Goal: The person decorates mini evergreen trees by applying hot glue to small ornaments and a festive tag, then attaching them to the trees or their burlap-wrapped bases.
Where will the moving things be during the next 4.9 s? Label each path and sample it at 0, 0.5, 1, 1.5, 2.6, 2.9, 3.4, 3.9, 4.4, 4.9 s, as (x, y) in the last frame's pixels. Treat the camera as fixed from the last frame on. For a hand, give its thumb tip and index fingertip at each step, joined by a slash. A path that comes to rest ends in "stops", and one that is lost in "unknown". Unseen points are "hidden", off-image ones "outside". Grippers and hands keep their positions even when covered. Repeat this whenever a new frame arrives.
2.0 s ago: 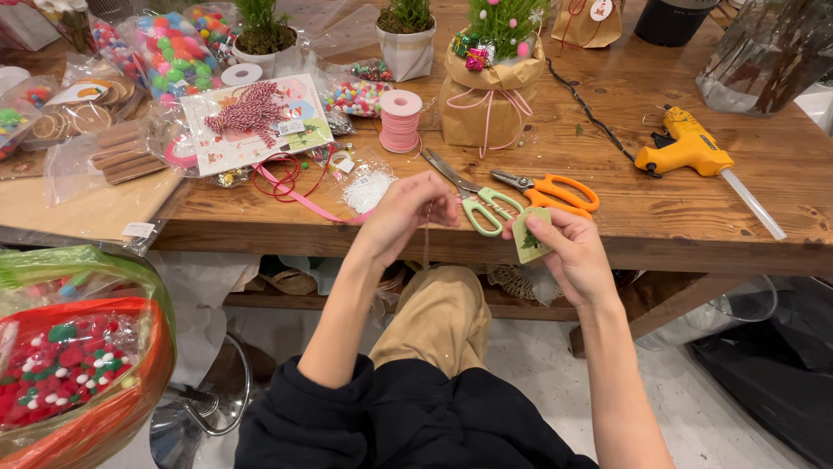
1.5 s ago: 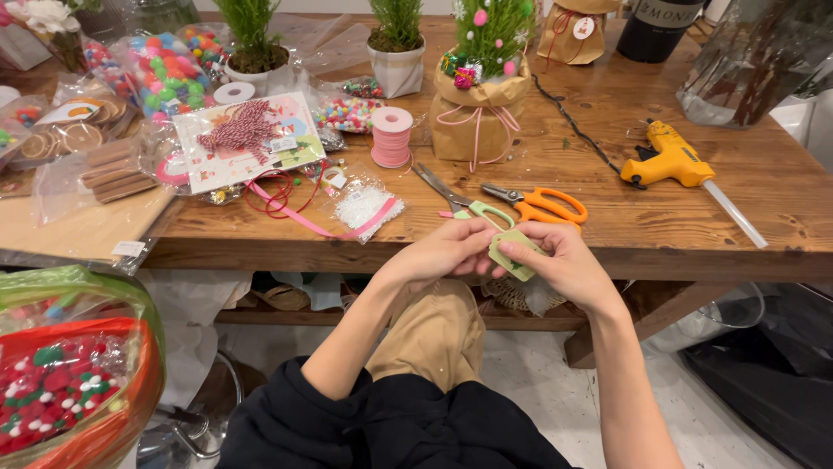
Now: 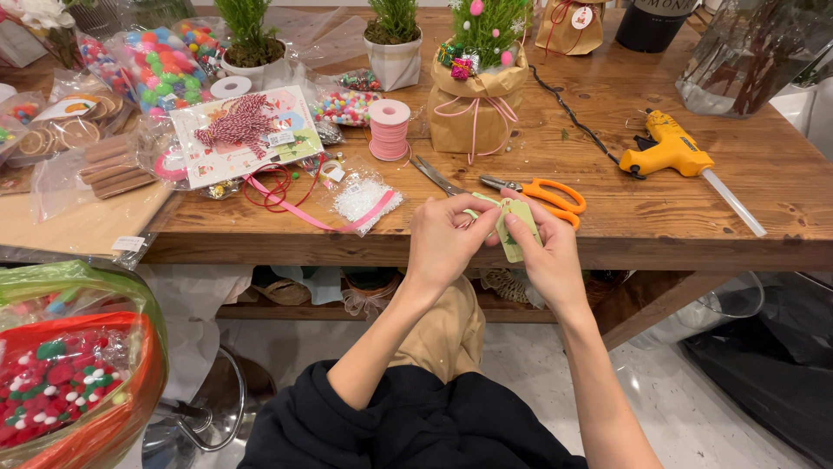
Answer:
green Christmas tree gift tag: (518, 229) (518, 229) (516, 229) (505, 222) (544, 173) (531, 183) (545, 157) (533, 155) (515, 163) (518, 156)
piece of red-and-white twine: (500, 207) (498, 208) (500, 206) (509, 197) (569, 161) (518, 145) (535, 129) (514, 115) (512, 124) (509, 110)
left hand: (495, 216)/(500, 219) (495, 216)/(500, 218) (500, 216)/(505, 213) (509, 208)/(503, 201) (511, 170)/(522, 162) (519, 136)/(527, 128) (529, 129)/(525, 130) (513, 106)/(514, 111) (515, 136)/(511, 105) (517, 121)/(515, 124)
right hand: (509, 216)/(500, 188) (507, 217)/(500, 184) (504, 217)/(503, 186) (528, 201)/(512, 181) (628, 118)/(633, 114) (522, 158)/(520, 140) (549, 125)/(540, 136) (523, 116)/(507, 107) (504, 104)/(502, 94) (499, 95)/(502, 84)

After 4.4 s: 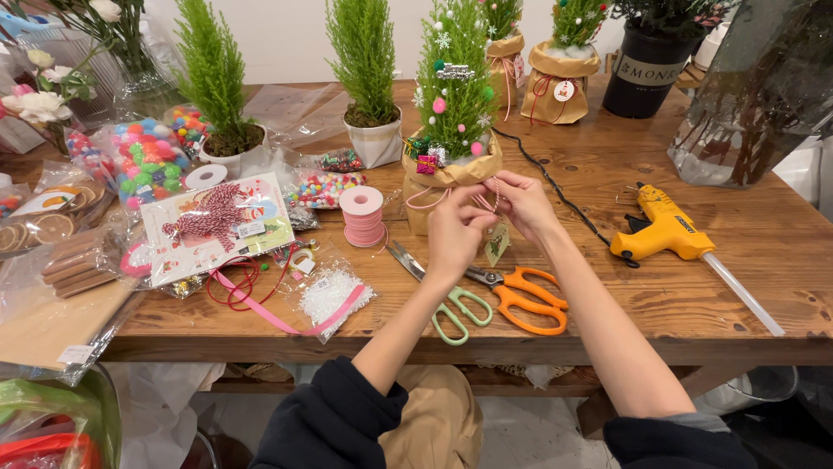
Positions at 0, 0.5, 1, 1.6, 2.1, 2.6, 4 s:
piece of red-and-white twine: (492, 203) (487, 192) (484, 187) (481, 187) (483, 187) (478, 191) (509, 187)
left hand: (493, 218)/(488, 187) (494, 204)/(492, 208) (478, 189)/(481, 192) (467, 187)/(472, 192) (474, 193)/(476, 193) (475, 193)/(475, 193) (496, 197)/(502, 186)
right hand: (485, 181)/(483, 172) (478, 174)/(480, 164) (483, 184)/(478, 181) (476, 187)/(474, 183) (480, 185)/(483, 181) (479, 195)/(477, 192) (516, 184)/(514, 188)

